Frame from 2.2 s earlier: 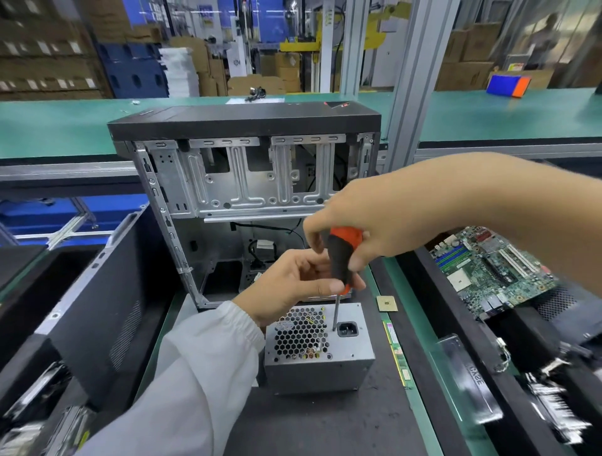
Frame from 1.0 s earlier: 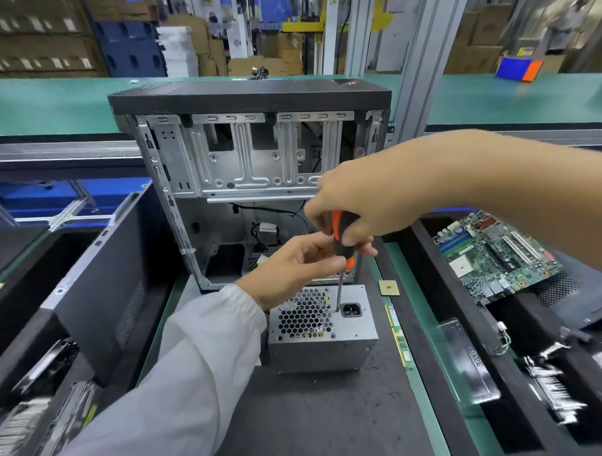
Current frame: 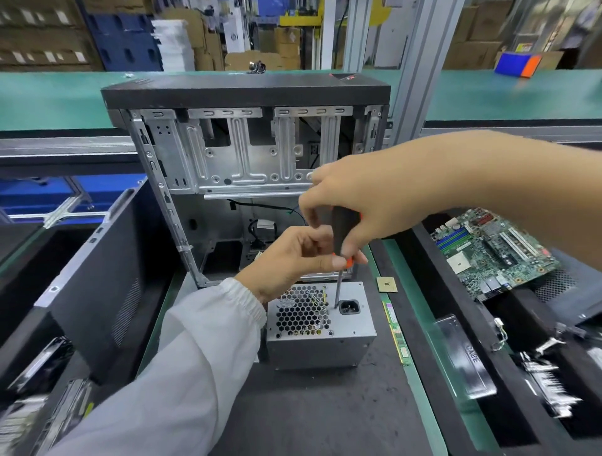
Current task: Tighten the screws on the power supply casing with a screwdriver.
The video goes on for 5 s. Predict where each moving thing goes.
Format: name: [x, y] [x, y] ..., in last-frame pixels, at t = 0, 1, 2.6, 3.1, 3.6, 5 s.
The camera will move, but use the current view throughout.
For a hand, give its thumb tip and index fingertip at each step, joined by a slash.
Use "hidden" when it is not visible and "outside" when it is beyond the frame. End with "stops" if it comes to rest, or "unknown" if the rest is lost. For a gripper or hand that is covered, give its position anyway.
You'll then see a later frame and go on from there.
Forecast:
orange and black screwdriver: [344, 243] [345, 249] [344, 250] [352, 249] [360, 249] [223, 308]
left hand: [354, 263]/[359, 248] [353, 271]/[355, 247] [342, 303]/[337, 300] [344, 297]/[329, 294] [345, 293]/[324, 300] [188, 387]/[193, 388]
right hand: [334, 256]/[322, 228] [320, 226]/[354, 211] [303, 213]/[352, 205] [352, 240]/[351, 231] [355, 241]/[369, 226] [215, 298]/[231, 277]

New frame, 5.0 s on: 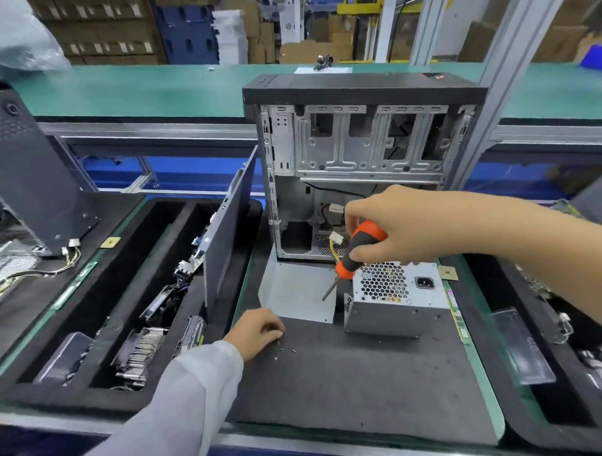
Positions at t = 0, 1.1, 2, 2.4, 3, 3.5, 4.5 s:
orange and black screwdriver: [352, 260] [491, 233] [493, 236] [494, 237] [490, 235] [484, 234] [482, 231]
grey metal power supply unit: [397, 299] [402, 293] [403, 293] [404, 294] [404, 293] [405, 292] [418, 291]
left hand: [278, 333]/[281, 334] [445, 310]/[432, 260] [446, 309]/[433, 261] [445, 309]/[433, 260] [444, 310]/[432, 262] [446, 309]/[434, 263] [479, 242]/[491, 238]
right hand: [349, 252]/[357, 238] [485, 221]/[494, 219] [491, 220]/[501, 219] [492, 222]/[501, 220] [472, 211]/[526, 207] [490, 227]/[474, 226] [474, 223]/[480, 215]

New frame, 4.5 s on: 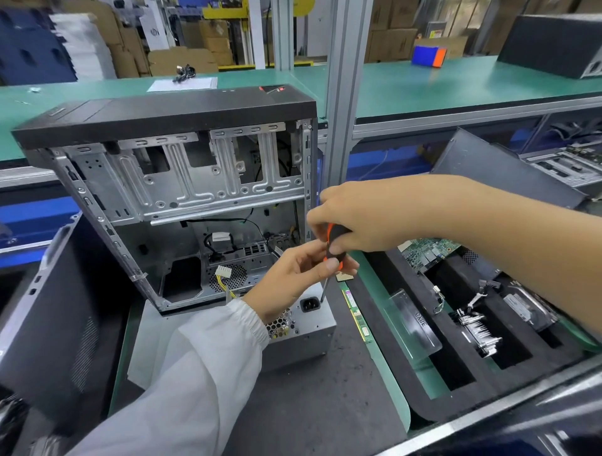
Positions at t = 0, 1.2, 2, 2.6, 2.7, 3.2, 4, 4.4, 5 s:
orange and black screwdriver: [336, 250] [322, 250] [329, 251] [334, 253] [333, 252] [329, 247] [335, 255] [330, 258] [338, 261]
left hand: [337, 260]/[349, 252] [333, 263]/[342, 254] [345, 268]/[353, 259] [351, 269]/[353, 262] [351, 270]/[354, 262] [359, 270]/[365, 270] [335, 284]/[325, 280] [333, 286]/[337, 271] [333, 290]/[327, 286]
right hand: [324, 247]/[327, 238] [319, 256]/[304, 245] [326, 248]/[314, 235] [314, 223]/[343, 212] [323, 236]/[323, 222] [297, 254]/[320, 229] [313, 228]/[343, 221] [295, 257]/[341, 227] [296, 252]/[348, 231]

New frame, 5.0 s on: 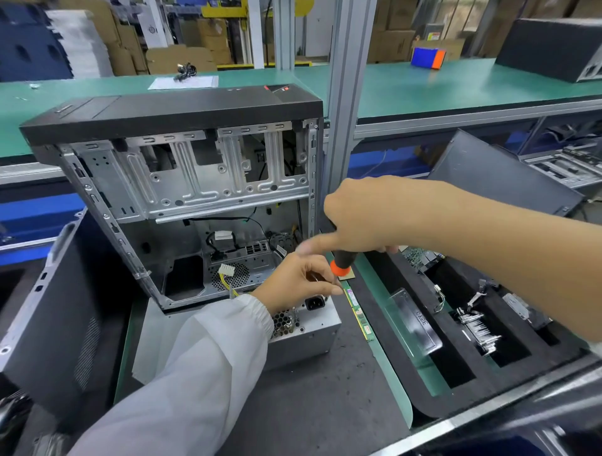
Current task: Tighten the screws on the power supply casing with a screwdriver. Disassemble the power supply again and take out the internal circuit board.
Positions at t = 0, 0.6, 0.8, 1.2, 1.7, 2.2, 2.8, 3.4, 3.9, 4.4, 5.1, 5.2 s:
orange and black screwdriver: [343, 260] [336, 250] [334, 249] [343, 245] [345, 243] [318, 229] [280, 280] [285, 283] [331, 262] [326, 274] [375, 357] [375, 361]
grey metal power supply unit: [299, 327] [299, 327] [299, 327] [299, 327] [299, 327] [299, 327] [299, 327] [299, 327] [294, 321] [290, 323] [314, 357] [313, 359]
small silver screw: hidden hidden [326, 298] [335, 298] [334, 295] [288, 277] hidden hidden hidden hidden hidden hidden
left hand: [338, 288]/[332, 284] [333, 294]/[328, 283] [321, 300]/[328, 293] [331, 301]/[329, 298] [328, 293]/[329, 291] [289, 283]/[292, 279] [170, 413]/[168, 415] [148, 413]/[160, 409] [237, 310]/[241, 335] [249, 315]/[256, 312] [291, 401]/[288, 402] [288, 400]/[290, 389]
right hand: [304, 249]/[355, 230] [325, 233]/[328, 230] [330, 235]/[317, 230] [338, 228]/[326, 225] [341, 226]/[331, 222] [311, 215]/[316, 205] [288, 279]/[289, 291] [295, 287]/[292, 294] [325, 286]/[339, 288] [311, 302]/[317, 286] [356, 378]/[370, 377] [357, 383]/[368, 380]

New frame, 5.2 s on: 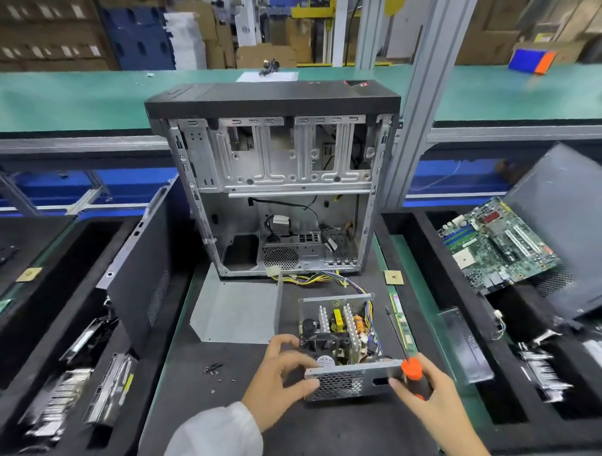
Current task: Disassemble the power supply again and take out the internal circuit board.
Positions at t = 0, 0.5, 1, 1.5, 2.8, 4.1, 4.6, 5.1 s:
orange and black screwdriver: [412, 369] [418, 349] [401, 335] [387, 347] [407, 343] [362, 302] [356, 305] [333, 282]
grey metal power supply unit: [348, 350] [346, 359] [353, 362] [359, 361] [353, 362] [343, 354] stops
small black cooling fan: [323, 352] [319, 359] [355, 310] [355, 316] [365, 325] [240, 294] [244, 300] [240, 301]
left hand: [318, 381]/[321, 370] [306, 354]/[317, 346] [341, 299]/[348, 288] [337, 309]/[340, 299] [349, 313]/[353, 305] [225, 297]/[223, 275] [228, 301]/[234, 279] [281, 336]/[293, 329]
right hand: [389, 385]/[401, 385] [404, 372]/[387, 358] [387, 367]/[387, 362] [375, 374]/[383, 372] [379, 360]/[385, 359] [357, 323]/[359, 316] [361, 321]/[364, 309] [335, 272]/[346, 256]

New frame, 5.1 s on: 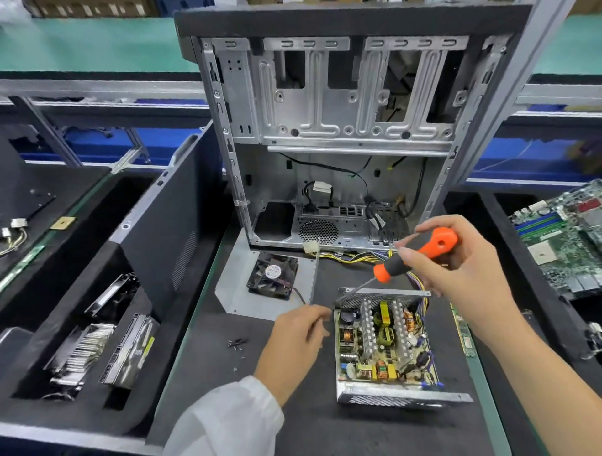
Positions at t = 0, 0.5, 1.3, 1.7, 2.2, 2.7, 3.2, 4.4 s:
orange and black screwdriver: [397, 264] [346, 260] [341, 269] [341, 268] [346, 268] [343, 267] [320, 266] [340, 268]
grey metal power supply unit: [388, 349] [388, 349] [388, 349] [388, 349] [385, 350] [384, 349] [383, 350] [370, 344]
left hand: [316, 319]/[330, 313] [328, 333]/[341, 311] [321, 337]/[339, 316] [323, 336]/[338, 318] [337, 339]/[344, 317] [331, 338]/[341, 325] [330, 341]/[339, 327] [347, 281]/[347, 263]
right hand: [403, 251]/[418, 233] [334, 259]/[347, 237] [331, 264]/[345, 243] [331, 266]/[346, 243] [339, 263]/[354, 240] [336, 267]/[348, 243] [304, 266]/[318, 246] [310, 242]/[348, 235]

